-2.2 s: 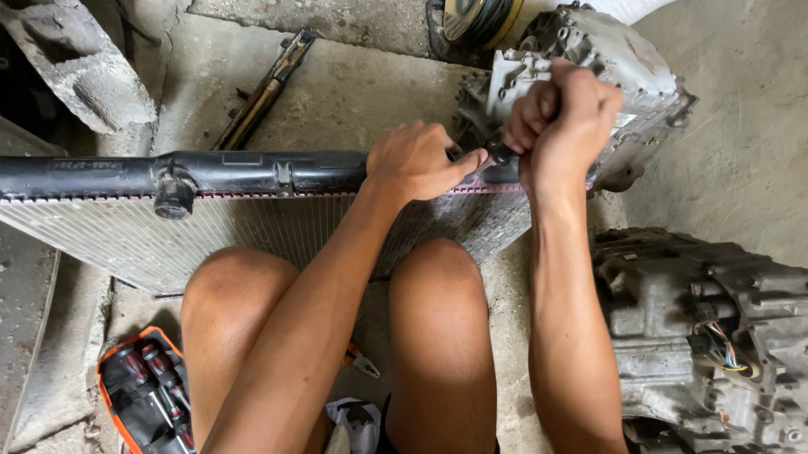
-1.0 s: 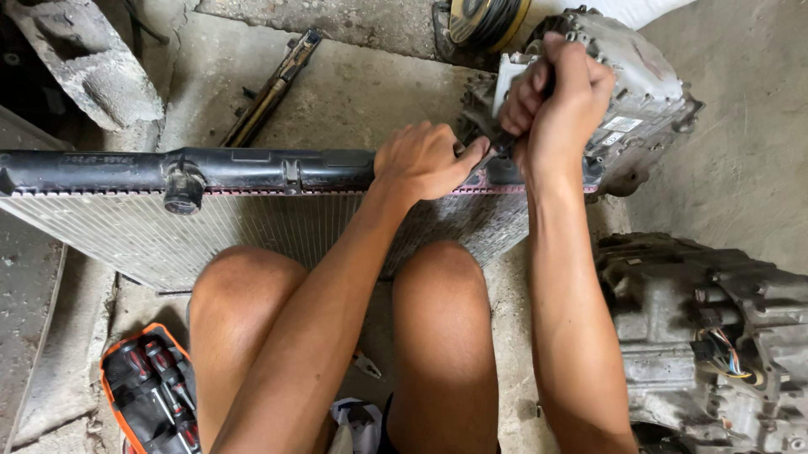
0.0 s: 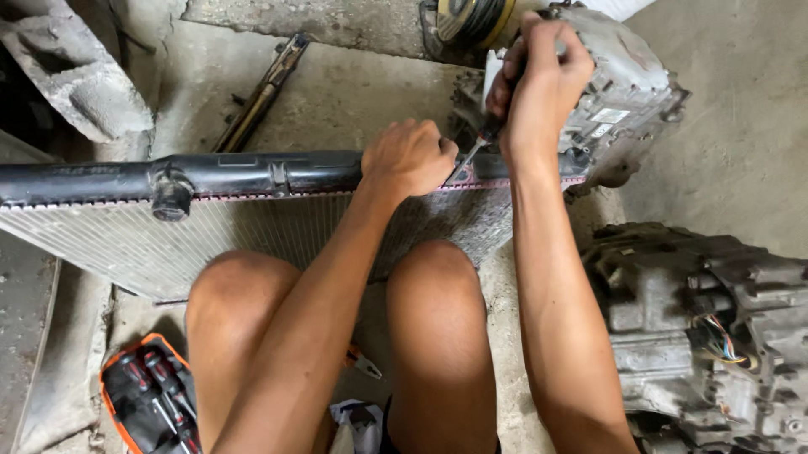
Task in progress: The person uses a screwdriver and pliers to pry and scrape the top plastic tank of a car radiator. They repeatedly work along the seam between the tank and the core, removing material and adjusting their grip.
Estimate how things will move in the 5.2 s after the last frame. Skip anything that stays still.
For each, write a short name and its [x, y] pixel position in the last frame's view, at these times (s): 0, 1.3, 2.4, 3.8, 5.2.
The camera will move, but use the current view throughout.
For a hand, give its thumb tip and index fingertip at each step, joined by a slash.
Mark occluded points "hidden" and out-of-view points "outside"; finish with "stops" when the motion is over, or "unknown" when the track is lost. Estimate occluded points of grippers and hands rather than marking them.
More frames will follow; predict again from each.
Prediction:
black and red screwdriver: [494, 121] [510, 123] [506, 123] [508, 124] [563, 137]
left hand: [448, 144]/[430, 148] [473, 140]/[439, 150] [477, 144]/[439, 154] [474, 144]/[446, 147] [454, 174]/[445, 152]
right hand: [540, 24]/[525, 67] [592, 41]/[532, 90] [589, 35]/[536, 95] [573, 43]/[543, 92] [672, 78]/[616, 97]

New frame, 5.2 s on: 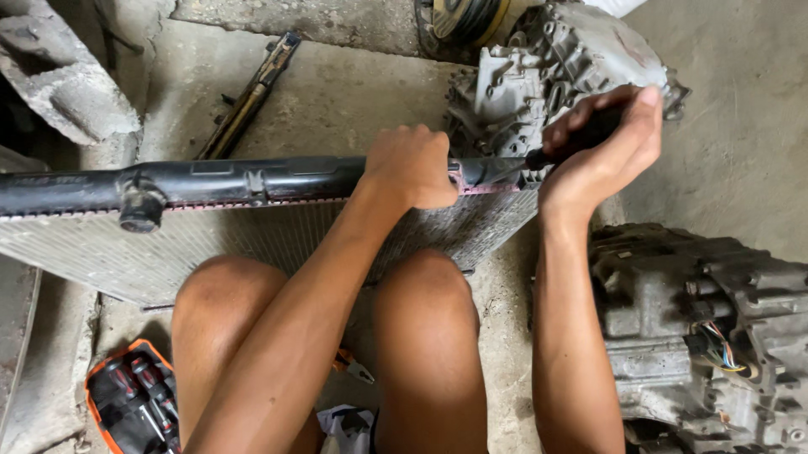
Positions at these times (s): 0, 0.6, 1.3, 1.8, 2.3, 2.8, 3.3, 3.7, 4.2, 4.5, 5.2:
car radiator with black plastic tank: [275, 221] [270, 220] [274, 225] [272, 218] [273, 219] [272, 218] [275, 218] [287, 214] [300, 225] [313, 229] [330, 223]
black and red screwdriver: [550, 153] [547, 164] [533, 118] [539, 168] [550, 171] [546, 169] [550, 118] [534, 114] [535, 136] [559, 158] [629, 156]
left hand: [442, 187]/[433, 164] [446, 195]/[442, 165] [450, 207]/[449, 177] [448, 201]/[444, 174] [446, 200]/[444, 174] [448, 205]/[443, 174] [450, 202]/[436, 169] [465, 198]/[450, 162] [271, 211]/[292, 170] [270, 215]/[295, 179] [299, 210]/[327, 170]
right hand: [661, 94]/[605, 112] [645, 114]/[593, 153] [603, 4]/[576, 51] [632, 125]/[589, 162] [648, 134]/[607, 167] [638, 129]/[591, 165] [615, 54]/[578, 91] [575, 43]/[548, 86] [568, 67]/[548, 106] [601, 102]/[576, 134] [618, 127]/[593, 158]

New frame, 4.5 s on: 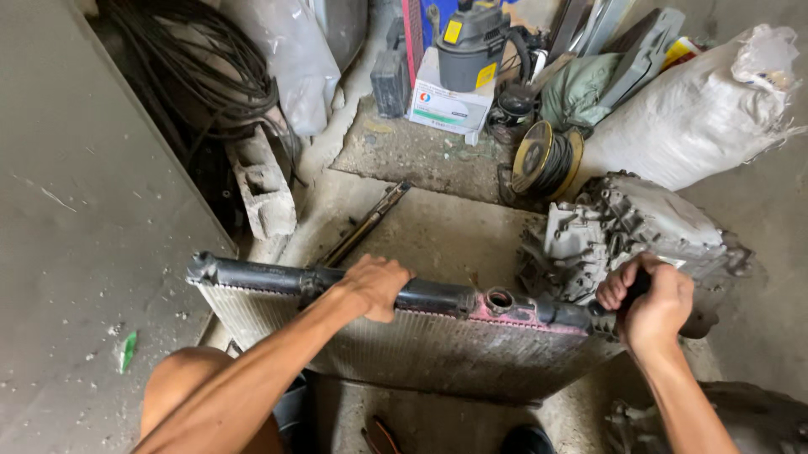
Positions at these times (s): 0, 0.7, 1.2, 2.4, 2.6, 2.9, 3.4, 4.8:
car radiator with black plastic tank: [410, 328] [426, 324] [440, 298] [428, 321] [423, 333] [404, 341] [382, 337] [358, 330]
black and red screwdriver: [619, 298] [682, 303] [670, 394] [691, 363] [679, 356] [643, 348] [607, 334] [603, 332]
left hand: [383, 311]/[404, 288] [406, 310]/[430, 284] [429, 269]/[451, 263] [400, 293]/[430, 268] [393, 315]/[423, 280] [371, 323]/[402, 287] [347, 323]/[379, 286] [489, 338]/[500, 314]
right hand: [649, 259]/[632, 281] [667, 279]/[651, 302] [566, 366]/[583, 333] [583, 365]/[580, 312] [581, 360]/[568, 312] [552, 361]/[541, 312] [522, 347]/[513, 302] [665, 292]/[635, 322]

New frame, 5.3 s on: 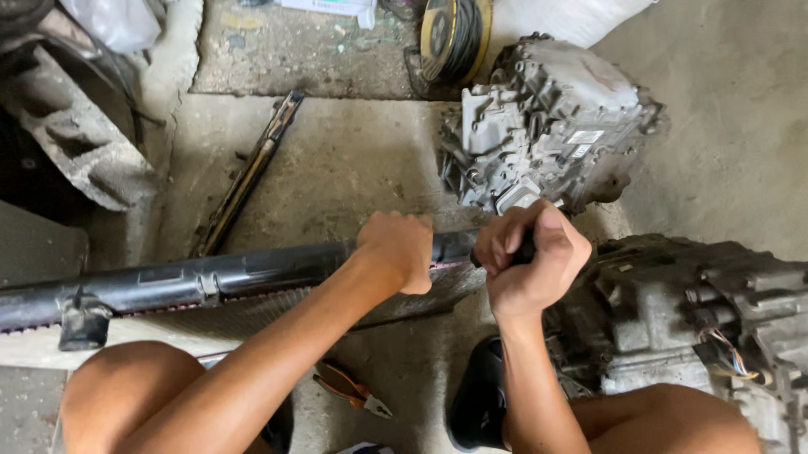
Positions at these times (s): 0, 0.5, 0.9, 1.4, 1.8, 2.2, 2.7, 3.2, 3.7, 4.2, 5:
black and red screwdriver: [495, 255] [471, 211] [461, 194] [456, 186] [469, 219] [456, 202] [457, 193] [456, 186] [462, 197] [455, 201] [467, 189]
left hand: [408, 277]/[412, 237] [430, 275]/[407, 245] [430, 268]/[406, 237] [428, 266]/[403, 240] [432, 274]/[411, 244] [435, 275]/[410, 248] [435, 276]/[411, 245] [434, 275]/[407, 244] [418, 277]/[404, 251] [433, 281]/[411, 253] [439, 274]/[407, 248]
right hand: [557, 215]/[518, 248] [502, 138]/[483, 183] [484, 103]/[469, 149] [476, 87]/[457, 130] [490, 131]/[476, 175] [471, 105]/[458, 153] [477, 86]/[465, 134] [476, 81]/[462, 123] [475, 93]/[468, 136] [464, 97]/[461, 139] [486, 84]/[481, 127]

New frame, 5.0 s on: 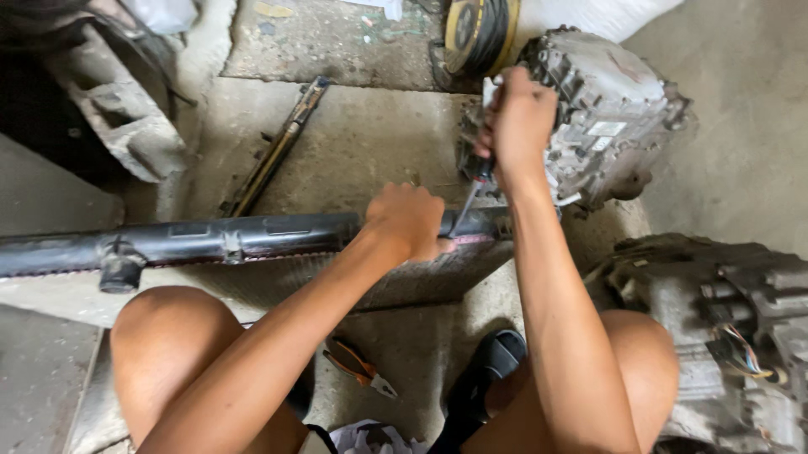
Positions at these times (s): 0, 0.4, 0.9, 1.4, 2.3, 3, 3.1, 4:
car radiator with black plastic tank: [255, 271] [259, 269] [276, 266] [285, 272] [292, 277] [290, 269] [293, 270] [277, 277]
black and red screwdriver: [485, 166] [489, 158] [434, 291] [409, 351] [409, 374] stops
orange and black pliers: [361, 370] [361, 370] [361, 370] [361, 370] [343, 365] [338, 320] [351, 316] [317, 275]
left hand: [453, 254]/[422, 228] [448, 224]/[382, 234] [405, 221]/[362, 230] [373, 212]/[332, 223] [335, 208]/[311, 224] [374, 205]/[334, 223] [374, 205]/[346, 216] [364, 231]/[334, 246]
right hand: [509, 65]/[502, 108] [485, 107]/[479, 147] [428, 269]/[432, 272] [384, 367]/[397, 344] [339, 388]/[357, 345] [376, 307]/[377, 283] [401, 298]/[394, 270] [385, 260]/[415, 227]

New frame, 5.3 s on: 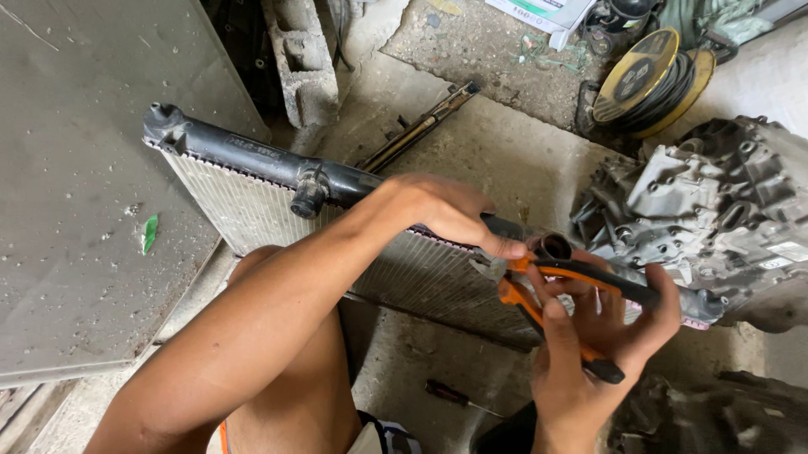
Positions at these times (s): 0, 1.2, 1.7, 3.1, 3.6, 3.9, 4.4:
orange and black pliers: [555, 296] [519, 304] [553, 251] [534, 225] [537, 251] [535, 264] [556, 264]
left hand: [522, 259]/[477, 239] [537, 233]/[501, 241] [538, 216]/[520, 212] [532, 195]/[518, 205] [517, 215]/[492, 212] [485, 241]/[468, 223] [472, 246]/[467, 230]
right hand: [554, 299]/[646, 269] [509, 305]/[527, 286] [556, 247]/[576, 226] [539, 214]/[561, 181] [550, 247]/[566, 229] [541, 270]/[559, 251] [572, 273]/[628, 229]

